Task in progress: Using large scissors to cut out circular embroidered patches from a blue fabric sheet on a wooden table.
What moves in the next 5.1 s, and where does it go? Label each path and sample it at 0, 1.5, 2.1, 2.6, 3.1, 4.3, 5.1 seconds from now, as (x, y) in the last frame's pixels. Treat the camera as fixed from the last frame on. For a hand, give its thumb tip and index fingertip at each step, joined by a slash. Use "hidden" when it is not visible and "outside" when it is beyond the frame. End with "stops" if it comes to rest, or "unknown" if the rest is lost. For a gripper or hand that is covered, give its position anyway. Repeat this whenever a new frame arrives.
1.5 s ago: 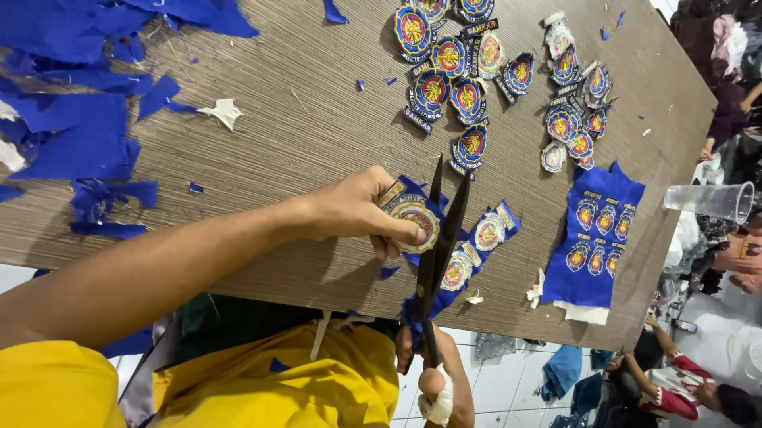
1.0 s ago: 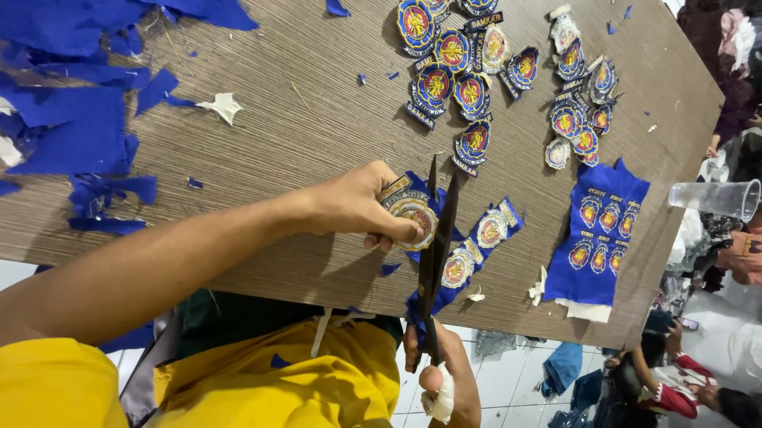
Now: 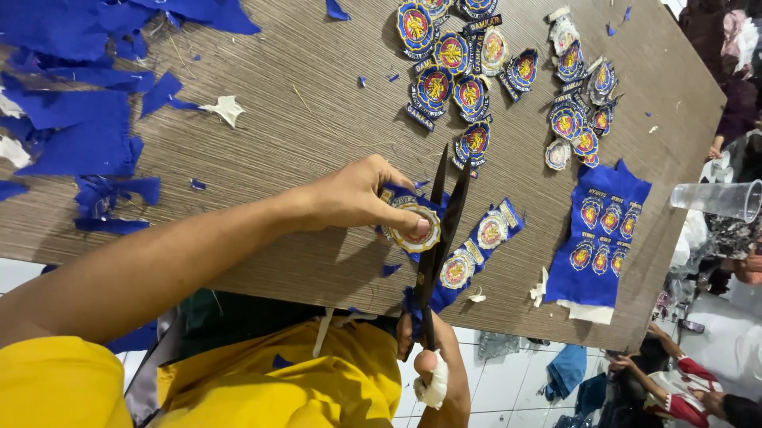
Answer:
embroidered patch with blue fabric edge: (413, 221) (415, 216) (417, 220) (416, 220) (417, 226) (421, 225) (435, 217)
right hand: (432, 356)/(406, 338) (441, 360)/(410, 339) (451, 359)/(405, 336) (448, 361)/(408, 334) (444, 362)/(411, 340) (429, 356)/(405, 335) (444, 354)/(404, 329)

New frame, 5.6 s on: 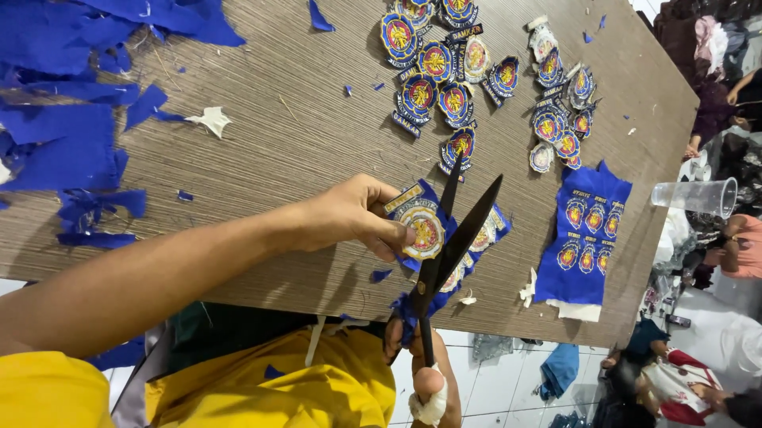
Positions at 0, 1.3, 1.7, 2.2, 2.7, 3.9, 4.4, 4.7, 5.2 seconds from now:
large black scissors: (430, 281) (429, 297) (410, 297) (423, 277) (420, 272) (426, 293) stops
embroidered patch with blue fabric edge: (419, 226) (394, 157) (397, 180) (404, 219) (402, 220) (407, 178) (410, 192) (408, 205) (407, 212)
left hand: (413, 240)/(419, 235) (399, 175)/(395, 145) (409, 187)/(405, 182) (412, 224)/(402, 223) (415, 227)/(404, 225) (417, 187)/(417, 181) (410, 215)/(408, 202) (402, 226)/(387, 227) (400, 232)/(378, 234)
right hand: (437, 377)/(390, 343) (443, 390)/(395, 365) (427, 383)/(389, 364) (435, 369)/(395, 349) (427, 367)/(395, 344) (426, 378)/(394, 351) (433, 381)/(395, 362) (440, 388)/(406, 371) (444, 387)/(408, 370)

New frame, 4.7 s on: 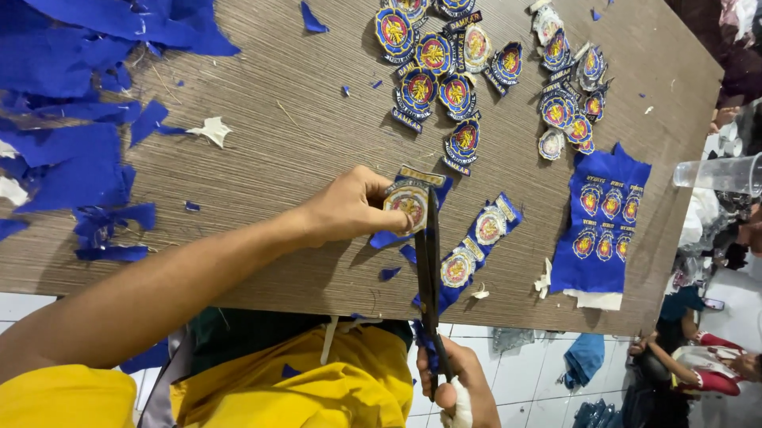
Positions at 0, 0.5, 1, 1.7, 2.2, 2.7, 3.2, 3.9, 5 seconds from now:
embroidered patch with blue fabric edge: (411, 203) (410, 210) (409, 208) (410, 207) (407, 228) (405, 227) (406, 230) (402, 227) (408, 222)
left hand: (406, 224)/(391, 226) (405, 230)/(382, 233) (403, 228)/(383, 231) (414, 222)/(402, 229) (418, 248)/(410, 247) (412, 244)/(401, 249) (417, 248)/(406, 248) (410, 249)/(392, 252) (407, 239)/(396, 244)
right hand: (451, 385)/(418, 367) (455, 385)/(421, 367) (455, 384)/(420, 366) (451, 388)/(417, 366) (440, 377)/(409, 351) (442, 383)/(412, 361) (441, 378)/(411, 358) (444, 388)/(422, 369) (444, 380)/(412, 363)

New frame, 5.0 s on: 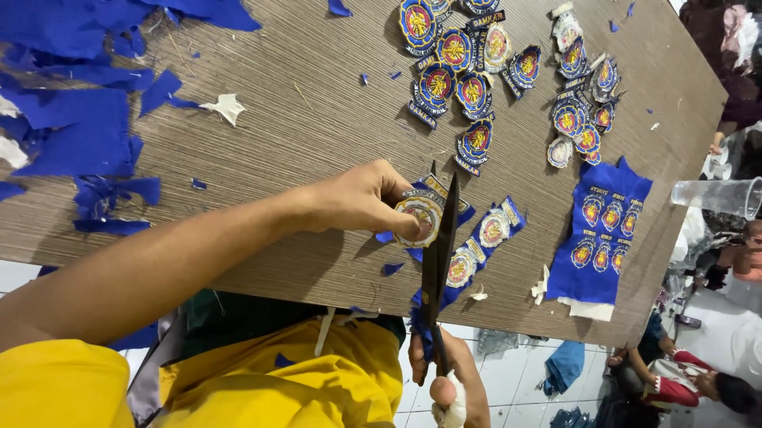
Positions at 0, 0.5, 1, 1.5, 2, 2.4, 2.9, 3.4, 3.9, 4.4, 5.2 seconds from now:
embroidered patch with blue fabric edge: (420, 216) (418, 217) (420, 215) (424, 228) (425, 224) (427, 223) (425, 219) (424, 228) (423, 232) (423, 232) (441, 255)
left hand: (418, 233)/(406, 238) (425, 235)/(389, 231) (423, 235)/(403, 238) (428, 240)/(426, 235) (431, 234)/(417, 233) (434, 233)/(421, 229) (421, 225)/(404, 226) (434, 215)/(439, 198) (432, 219)/(438, 201) (434, 218)/(436, 200) (431, 238)/(416, 240)
right hand: (448, 379)/(411, 359) (446, 379)/(423, 357) (441, 373)/(417, 352) (440, 372)/(409, 347) (444, 372)/(412, 344) (434, 364)/(409, 344) (433, 369)/(413, 348) (440, 376)/(411, 354) (440, 377)/(408, 352) (437, 372)/(409, 348) (431, 371)/(400, 342)

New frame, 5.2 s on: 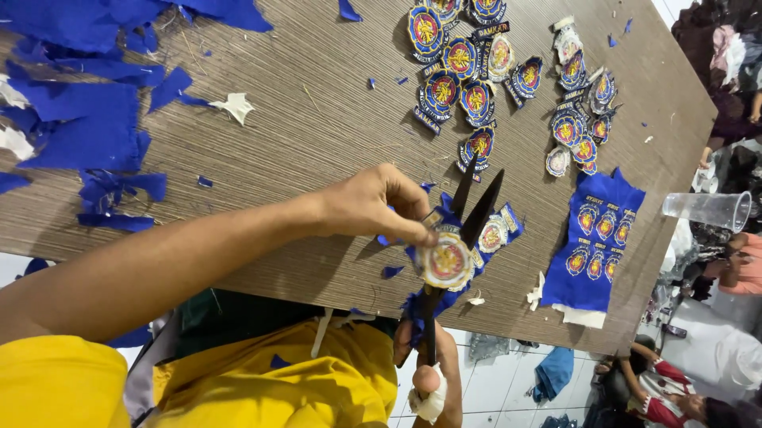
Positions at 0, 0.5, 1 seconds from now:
left hand: (434, 241)/(420, 242) (436, 241)/(437, 228) (436, 247)/(421, 241)

